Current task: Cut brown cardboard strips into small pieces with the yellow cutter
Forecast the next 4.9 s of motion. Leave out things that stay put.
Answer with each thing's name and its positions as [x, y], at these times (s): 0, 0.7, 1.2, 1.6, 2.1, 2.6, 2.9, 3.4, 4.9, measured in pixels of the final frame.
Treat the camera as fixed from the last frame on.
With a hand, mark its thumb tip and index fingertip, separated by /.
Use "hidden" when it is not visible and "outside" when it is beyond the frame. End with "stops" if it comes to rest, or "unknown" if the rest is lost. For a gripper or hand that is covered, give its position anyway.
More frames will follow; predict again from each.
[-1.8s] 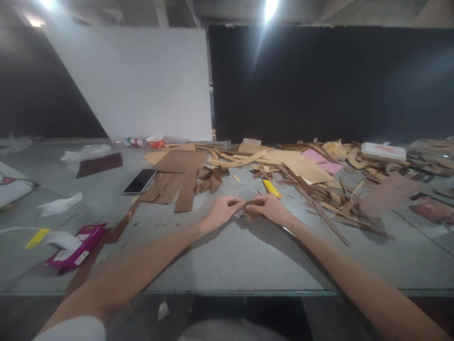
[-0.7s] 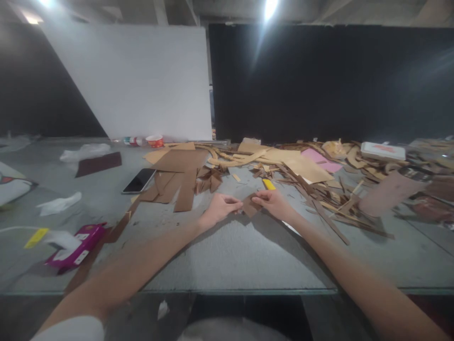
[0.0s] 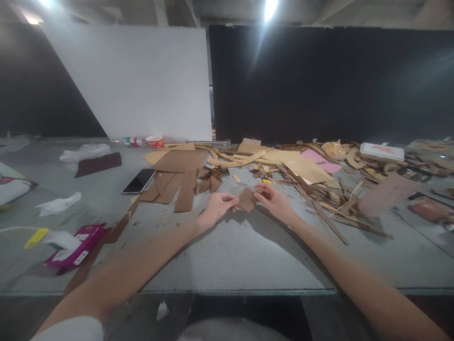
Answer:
left hand: [243, 199]/[239, 204] [243, 199]/[239, 205] [246, 200]/[241, 210] [244, 206]/[243, 206] [243, 203]/[241, 209] [245, 201]/[242, 206] [247, 201]/[243, 205] [248, 201]/[245, 205] [249, 201]/[243, 215]
right hand: [255, 194]/[254, 190] [250, 202]/[248, 205] [249, 202]/[250, 207] [250, 201]/[250, 206] [250, 200]/[251, 201] [248, 198]/[250, 203] [248, 198]/[249, 203] [249, 198]/[250, 202] [249, 197]/[250, 199]

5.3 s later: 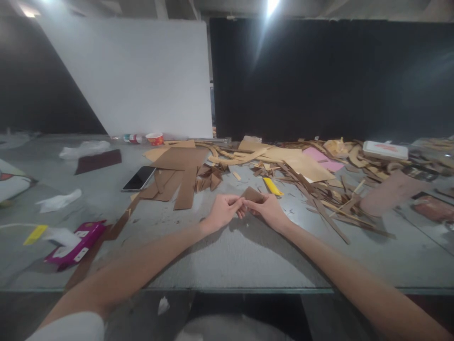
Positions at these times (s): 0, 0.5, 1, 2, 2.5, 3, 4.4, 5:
yellow cutter: [272, 187] [272, 187] [272, 187] [272, 187] [272, 187] [272, 187] [268, 180] [260, 187]
small brown cardboard piece: [251, 196] [250, 192] [247, 192] [244, 193] [244, 194] [244, 194] [245, 200] [241, 196]
left hand: [248, 197]/[245, 212] [249, 196]/[246, 209] [245, 194]/[241, 207] [241, 195]/[238, 198] [241, 194]/[238, 199] [241, 195]/[238, 200] [240, 210]/[249, 205] [238, 206]/[243, 200]
right hand: [242, 201]/[249, 208] [247, 196]/[252, 206] [251, 193]/[257, 202] [248, 197]/[256, 205] [250, 198]/[251, 198] [251, 197]/[252, 200] [255, 193]/[258, 188] [264, 194]/[259, 184]

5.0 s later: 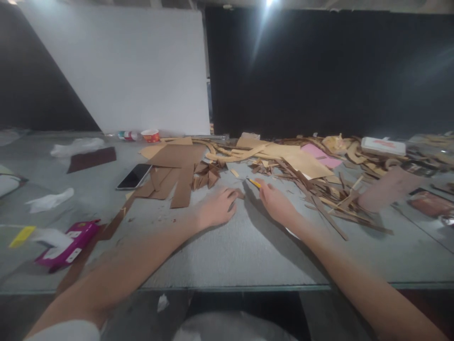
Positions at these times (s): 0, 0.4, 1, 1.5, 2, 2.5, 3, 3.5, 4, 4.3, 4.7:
yellow cutter: [258, 185] [249, 194] [248, 198] stops
left hand: [236, 205]/[241, 197] [237, 205]/[244, 198] [237, 207]/[244, 200] [237, 206]/[243, 201] [237, 203]/[240, 201] [236, 202]/[240, 202] [235, 202]/[239, 203] [234, 203]/[240, 201] [229, 202]/[240, 199] [228, 201]/[241, 198] [225, 203]/[241, 198]
right hand: [261, 192]/[257, 182] [251, 200]/[249, 192] [251, 203]/[245, 191] [251, 203]/[246, 192] [250, 208]/[244, 192] [249, 207]/[244, 192] [250, 209]/[241, 193] [253, 206]/[244, 190] [251, 206]/[243, 190] stops

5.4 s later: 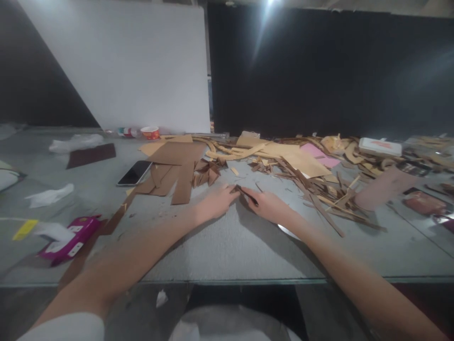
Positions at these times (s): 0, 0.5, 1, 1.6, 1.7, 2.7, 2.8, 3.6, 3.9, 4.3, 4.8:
yellow cutter: [250, 196] [253, 198] [255, 201] [268, 188] [270, 184] [274, 185] stops
small brown cardboard piece: [237, 189] [238, 191] [239, 192] [239, 191] [240, 192] [241, 200] [241, 200] [240, 206] [241, 208] [241, 207] [236, 204]
left hand: [228, 200]/[242, 194] [229, 203]/[242, 200] [229, 203]/[241, 200] [229, 203]/[239, 200] [229, 203]/[240, 200] [242, 204]/[241, 199] [242, 205]/[240, 199] [241, 200]/[239, 206] [241, 201]/[239, 207] [244, 202]/[240, 208] [240, 197]/[238, 203]
right hand: [250, 200]/[241, 188] [254, 202]/[244, 195] [257, 205]/[246, 197] [268, 193]/[258, 183] [269, 189]/[261, 177] [245, 203]/[246, 200] [246, 203]/[246, 200] [243, 201]/[245, 208] [242, 202]/[247, 211] [242, 203]/[249, 213] [253, 192]/[255, 203]

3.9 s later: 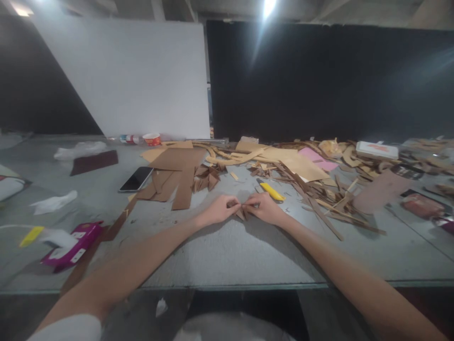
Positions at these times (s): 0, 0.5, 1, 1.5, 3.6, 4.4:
small brown cardboard piece: [240, 212] [241, 211] [236, 208] [220, 185] hidden hidden
long brown cardboard strip: [183, 189] [183, 189] [183, 189] [183, 189] [181, 170] [242, 212]
left hand: [241, 206]/[239, 212] [243, 206]/[240, 213] [240, 202]/[238, 207] [218, 180]/[220, 179] [191, 166]/[187, 165] [251, 201]/[253, 205]
right hand: [242, 206]/[246, 216] [242, 207]/[249, 218] [252, 196]/[254, 208] [252, 200]/[252, 207] [255, 199]/[256, 208] [251, 187]/[254, 196]

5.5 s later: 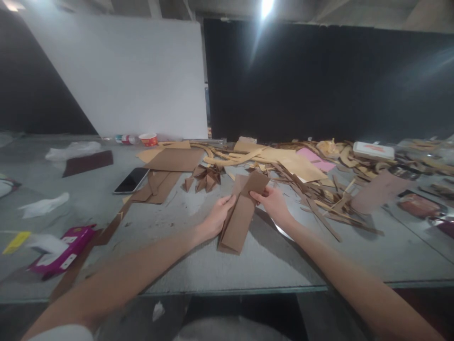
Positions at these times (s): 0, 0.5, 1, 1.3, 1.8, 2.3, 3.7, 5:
long brown cardboard strip: [237, 216] [227, 197] [224, 200] [225, 206] [225, 215] [225, 223] [222, 219] [230, 211]
long brown cardboard strip: hidden hidden hidden hidden [232, 182] [201, 183] [191, 183] [191, 183]
shorter brown cardboard strip: [248, 200] [272, 166] hidden hidden hidden hidden hidden hidden
left hand: [240, 196]/[243, 200] [230, 185]/[230, 192] [228, 188]/[217, 201] [232, 192]/[216, 202] [230, 190]/[229, 203] [202, 177]/[207, 174] [236, 201]/[240, 206] [234, 206]/[238, 207]
right hand: [249, 191]/[253, 193] [275, 158]/[274, 166] [232, 148]/[230, 163] [241, 172]/[247, 180] [247, 185]/[249, 188] [248, 193]/[254, 200] [248, 197]/[250, 204] [248, 200]/[248, 207]

